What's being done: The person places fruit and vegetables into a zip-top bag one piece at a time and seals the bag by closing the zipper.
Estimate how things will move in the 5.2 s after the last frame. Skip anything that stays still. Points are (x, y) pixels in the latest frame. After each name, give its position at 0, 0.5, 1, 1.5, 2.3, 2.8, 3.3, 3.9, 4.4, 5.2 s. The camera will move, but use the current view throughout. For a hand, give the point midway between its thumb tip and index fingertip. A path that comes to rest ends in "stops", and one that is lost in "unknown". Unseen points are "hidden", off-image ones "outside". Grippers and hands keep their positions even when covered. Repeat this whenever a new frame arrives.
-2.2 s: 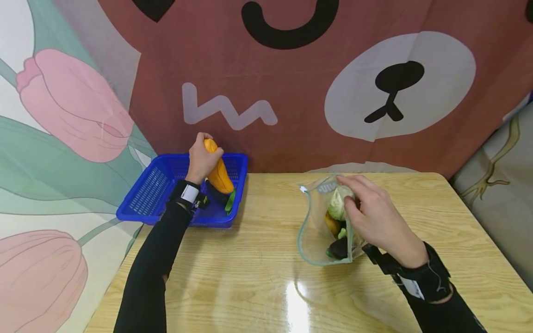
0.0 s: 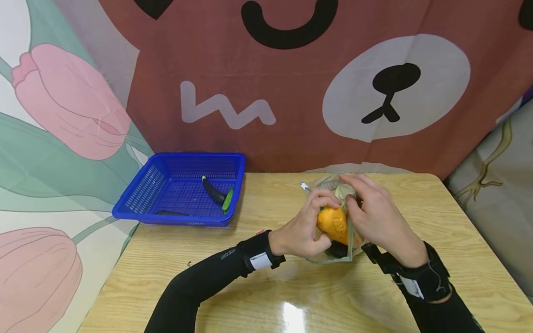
orange papaya: (334, 223) (338, 234) (343, 236) (341, 231) stops
slender dark eggplant: (214, 193) (214, 193) (214, 193) (214, 193) (214, 193) (214, 193) (216, 194) (209, 181) (210, 162) (252, 165)
left hand: (335, 220) (346, 238) (350, 239) (326, 218) (235, 161) (219, 175) (219, 188) (212, 180) (215, 157) (269, 160)

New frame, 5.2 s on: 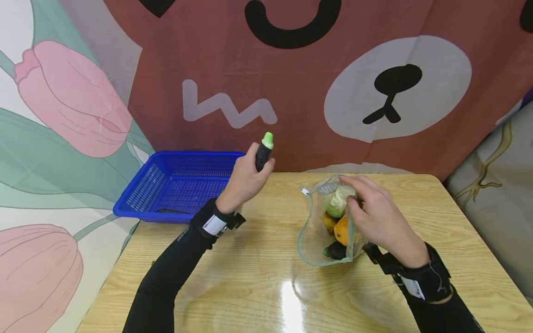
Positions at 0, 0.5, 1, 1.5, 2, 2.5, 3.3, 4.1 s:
slender dark eggplant: (260, 162) (288, 172) (311, 194) (335, 208) (332, 232) (329, 235) (325, 230) (325, 230)
left hand: (271, 159) (301, 169) (316, 186) (340, 210) (337, 222) (333, 222) (245, 166) (230, 196)

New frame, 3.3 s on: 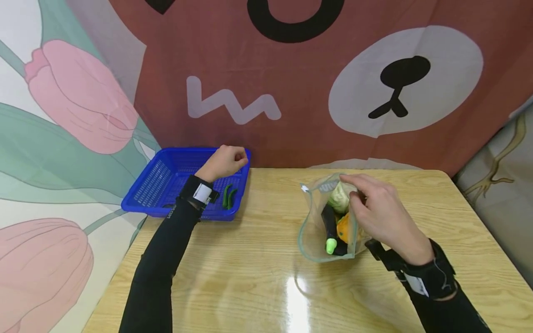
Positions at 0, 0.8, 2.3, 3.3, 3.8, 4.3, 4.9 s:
pair of green chili peppers: (228, 197) (227, 198) hidden (273, 156) (315, 191) (338, 218) (341, 224)
left hand: (249, 162) (235, 192) unknown

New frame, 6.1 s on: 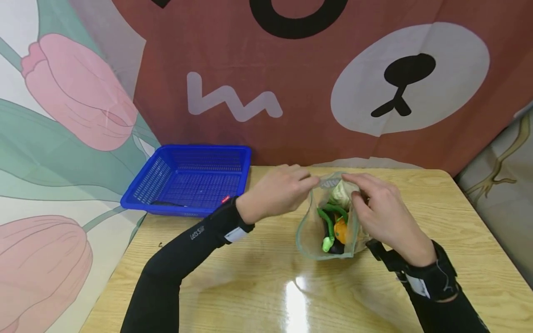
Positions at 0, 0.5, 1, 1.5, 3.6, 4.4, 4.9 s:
thick dark eggplant: (167, 203) (167, 203) hidden hidden hidden (234, 165) (270, 180)
left hand: (313, 187) (251, 177) (201, 194) (191, 206) unknown

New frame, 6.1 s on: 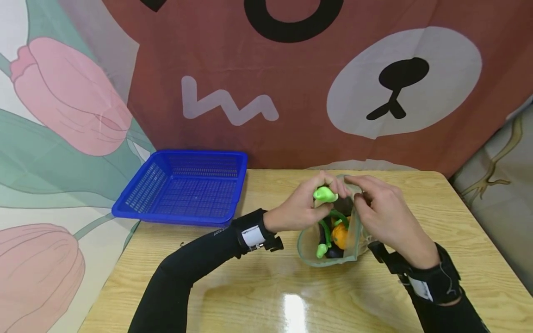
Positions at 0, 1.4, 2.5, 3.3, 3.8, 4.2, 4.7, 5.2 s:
thick dark eggplant: (336, 200) (341, 218) (311, 206) stops
clear zip-top bag: (332, 226) (333, 226) (346, 226) (327, 214) (318, 239) (317, 236) (316, 219) (321, 220)
left hand: (337, 200) (348, 216) (316, 208) (287, 187) (262, 178) (254, 180) (260, 176) (268, 174)
right hand: (354, 186) (355, 186) (357, 226) (398, 214) (387, 192) (395, 188) (373, 178) (270, 181)

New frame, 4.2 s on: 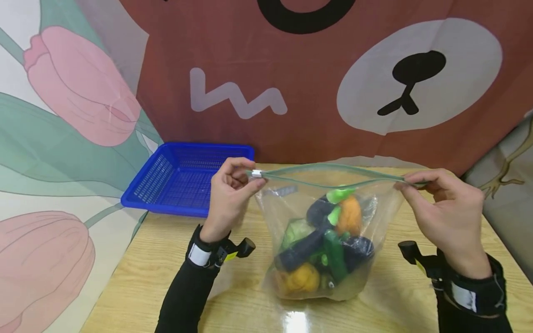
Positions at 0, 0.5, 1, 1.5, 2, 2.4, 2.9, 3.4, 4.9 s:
clear zip-top bag: (325, 231) (324, 214) (329, 215) (322, 220) (325, 221) stops
left hand: (262, 173) (268, 170) (276, 168) (272, 170) (267, 170) (265, 170) (262, 171) (262, 173) (256, 173)
right hand: (405, 184) (384, 173) (279, 175) (278, 174) (288, 174) (296, 175) (307, 174) (326, 175) (389, 177)

